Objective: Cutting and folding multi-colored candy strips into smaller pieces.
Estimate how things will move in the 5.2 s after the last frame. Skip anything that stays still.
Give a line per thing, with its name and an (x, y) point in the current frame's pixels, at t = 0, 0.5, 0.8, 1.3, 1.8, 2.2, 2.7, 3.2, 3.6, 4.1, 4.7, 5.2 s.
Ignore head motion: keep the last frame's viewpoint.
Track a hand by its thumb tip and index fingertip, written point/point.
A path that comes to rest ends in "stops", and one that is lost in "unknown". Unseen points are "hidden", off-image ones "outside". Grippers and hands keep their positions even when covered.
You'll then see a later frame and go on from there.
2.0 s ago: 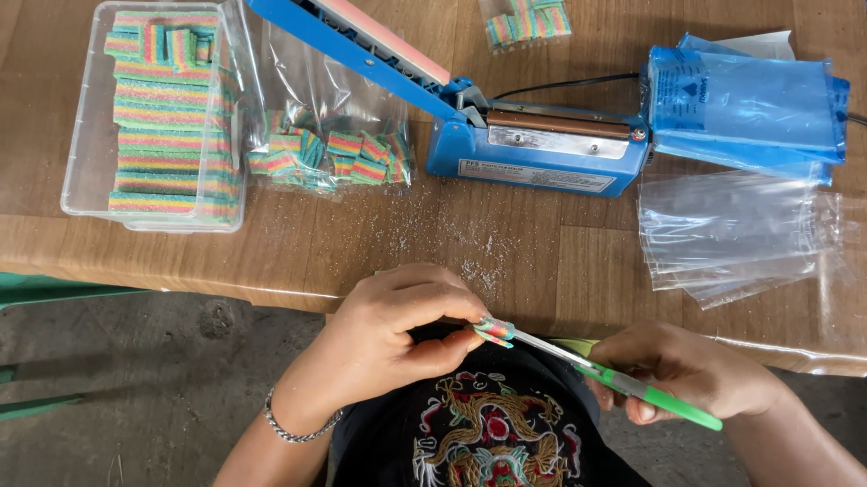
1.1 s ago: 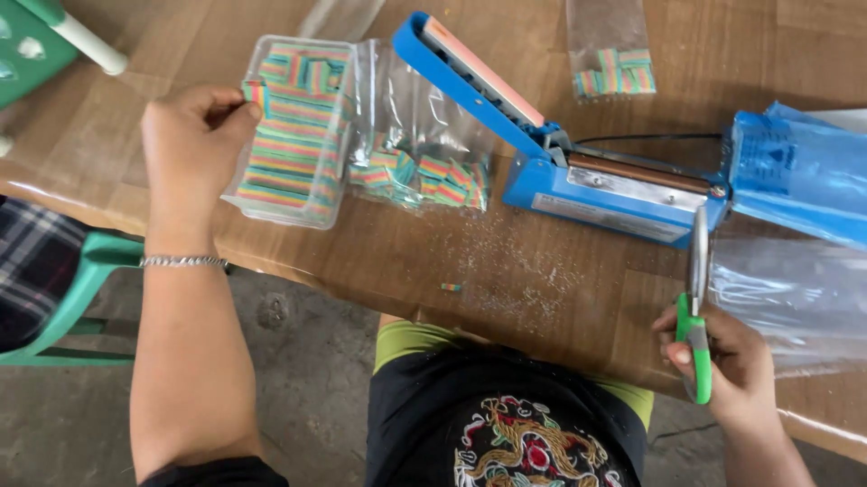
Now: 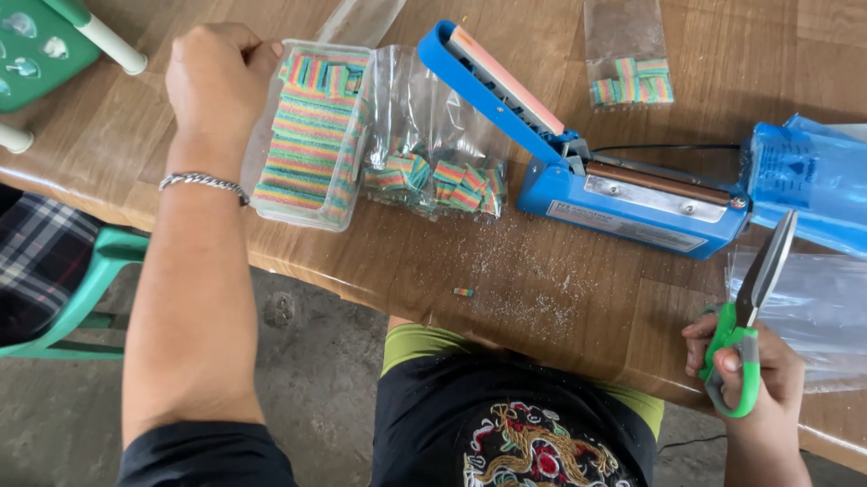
green-handled scissors: (742, 318) (742, 320) (732, 316) (692, 313) (633, 303) (627, 290) stops
rainbow candy strip: hidden hidden hidden (295, 177) (299, 167) (486, 219) (595, 288) (601, 305) (614, 313) (608, 325) (599, 338) (596, 338)
left hand: (274, 46)/(263, 71) (260, 163)/(253, 181) (259, 163)/(248, 180) (288, 181)/(257, 194) (268, 155)/(255, 145) (477, 221)/(471, 200) (584, 331)/(598, 335) (602, 336)/(588, 328) (606, 339)/(592, 323) (601, 353)/(611, 310) (599, 356)/(608, 323) (593, 348)/(588, 320)
right hand: (718, 348)/(689, 338) (714, 347)/(689, 337) (706, 347)/(685, 334) (663, 350)/(660, 335) (645, 337)/(669, 318) (642, 335)/(651, 312) (631, 301)/(592, 293) (600, 335)/(600, 319) (608, 351)/(609, 330) (603, 361)/(606, 342) (603, 359)/(614, 339) (603, 357)/(613, 324)

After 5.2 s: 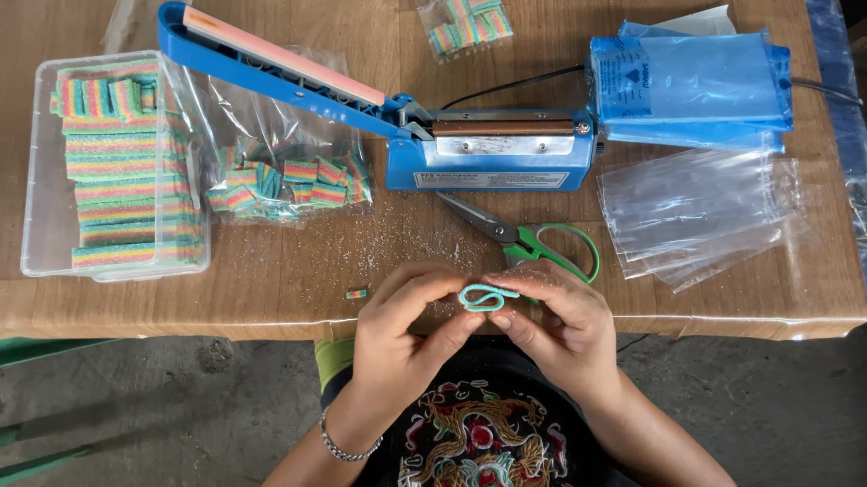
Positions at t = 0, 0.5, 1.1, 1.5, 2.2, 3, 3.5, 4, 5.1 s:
rainbow candy strip: (485, 298) (490, 291) (484, 289) (491, 290) (492, 296) (496, 303) (497, 292) (505, 291) (504, 296)
left hand: (476, 313)/(468, 284) (468, 303)/(460, 281) (473, 304)/(473, 299) (475, 309)/(476, 305) (478, 309)/(471, 298) (490, 318)/(488, 275) (484, 306)/(479, 259) (487, 306)/(484, 279) (488, 303)/(488, 280)
right hand: (494, 315)/(495, 280) (511, 292)/(496, 274) (508, 299)/(493, 271) (517, 295)/(494, 273) (496, 323)/(504, 291) (503, 314)/(501, 292) (506, 310)/(510, 279) (512, 309)/(515, 276) (505, 310)/(502, 282)

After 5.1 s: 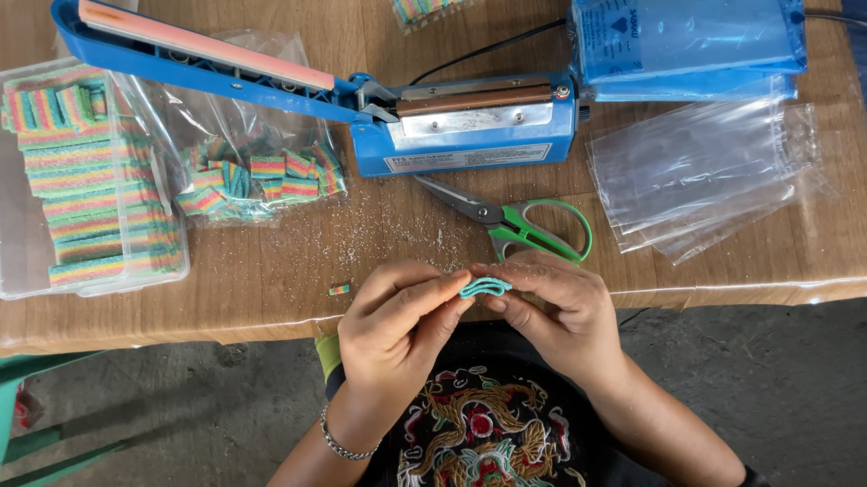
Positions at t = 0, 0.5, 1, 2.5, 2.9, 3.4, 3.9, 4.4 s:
left hand: (465, 298)/(462, 275) (461, 292)/(452, 261) (466, 290)/(473, 284) (485, 302)/(475, 290) (473, 285)/(463, 256) (468, 297)/(453, 279) (477, 291)/(482, 275) (471, 296)/(484, 285)
right hand: (487, 302)/(482, 273) (502, 293)/(475, 269) (501, 288)/(475, 272) (495, 293)/(476, 281) (503, 286)/(486, 267) (501, 300)/(473, 270) (506, 280)/(478, 265) (506, 301)/(480, 269)

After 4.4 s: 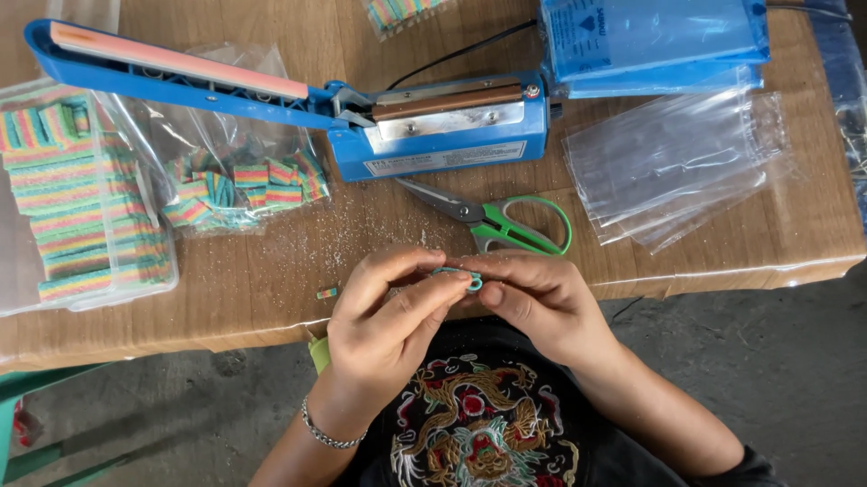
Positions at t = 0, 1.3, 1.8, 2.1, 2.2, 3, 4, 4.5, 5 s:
rainbow candy strip: (465, 279) (474, 287) (479, 286) (482, 289) (480, 288) (486, 289) (481, 293) stops
left hand: (451, 288)/(462, 277) (442, 294)/(453, 273) (452, 299)/(454, 272) (458, 303)/(459, 279) (459, 304)/(459, 278) (462, 297)/(464, 278) (466, 301)/(460, 282) (481, 313)/(476, 281) (473, 309)/(470, 284)
right hand: (487, 292)/(461, 263) (492, 294)/(476, 272) (492, 292)/(475, 270) (495, 290)/(479, 270) (494, 290)/(479, 270) (493, 300)/(488, 284) (490, 314)/(489, 282) (496, 302)/(497, 284) (489, 309)/(489, 281)

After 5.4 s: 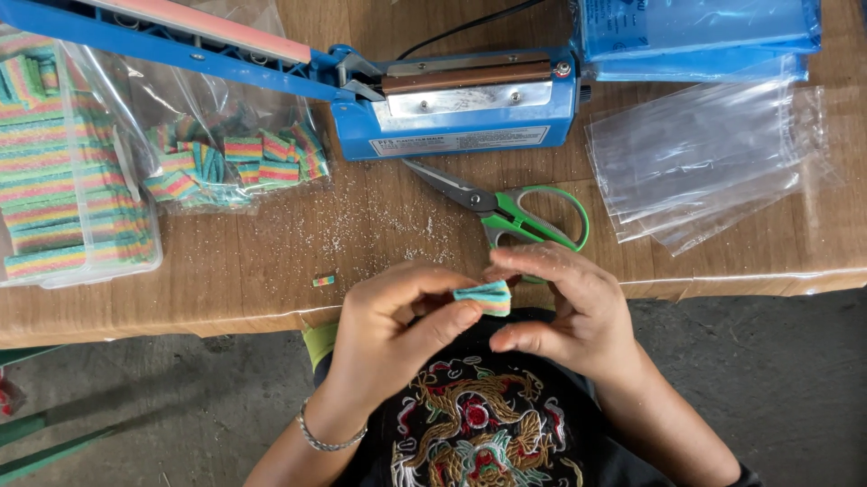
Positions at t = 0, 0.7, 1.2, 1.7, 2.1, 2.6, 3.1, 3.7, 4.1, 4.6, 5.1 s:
rainbow candy strip: (485, 298) (504, 298) (486, 296) (489, 306) (488, 302) (496, 294) (494, 297) (495, 304) (500, 306) (489, 306) (451, 284)
left hand: (474, 311)/(481, 288) (487, 308)/(500, 303) (482, 312)/(466, 300) (482, 320)/(468, 304) (478, 317)/(471, 292) (488, 327)/(475, 280) (474, 314)/(467, 291) (479, 315)/(470, 296) (493, 325)/(483, 288) (479, 317)/(474, 299) (435, 297)/(434, 281)
right hand: (493, 351)/(499, 255) (499, 331)/(492, 272) (509, 304)/(510, 285) (507, 306)/(500, 292) (509, 301)/(506, 290) (513, 300)/(518, 283) (512, 305)/(513, 288) (508, 313)/(507, 295) (512, 315)/(514, 296) (502, 317)/(505, 298) (543, 278)/(552, 234)

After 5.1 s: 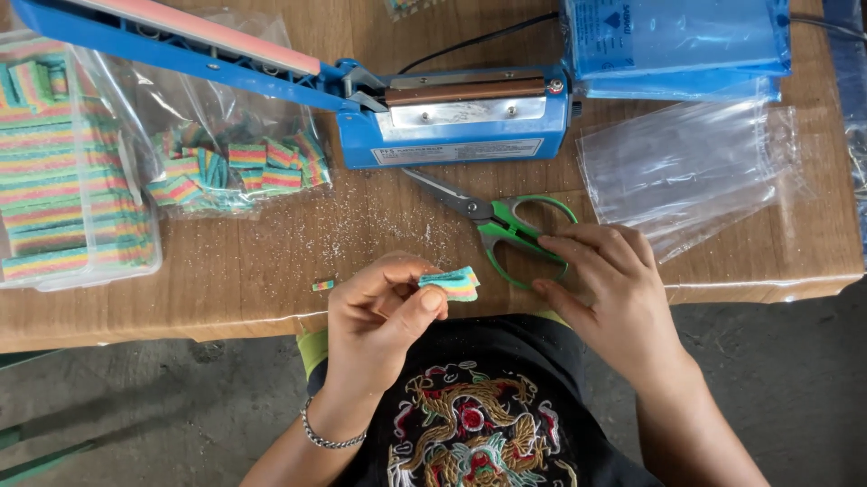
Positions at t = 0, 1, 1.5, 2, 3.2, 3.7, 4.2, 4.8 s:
green-handled scissors: (492, 214) (495, 309) (500, 320) (503, 321) (514, 333) (546, 239) (546, 227) (549, 314)
rainbow candy strip: (451, 284) (363, 227) (371, 222) (397, 240) (419, 260) (458, 301) (474, 288) (416, 315)
left hand: (435, 296)/(434, 282) (348, 242)/(357, 254) (355, 238)/(365, 247) (379, 256)/(389, 249) (401, 276)/(408, 258) (451, 309)/(443, 301) (468, 332)/(449, 275) (420, 319)/(414, 310)
right hand: (538, 281)/(546, 239) (537, 378)/(499, 343) (558, 345)/(501, 365) (571, 355)/(513, 369) (549, 374)/(528, 373) (504, 312)/(506, 258) (488, 299)/(492, 274) (596, 379)/(536, 350)

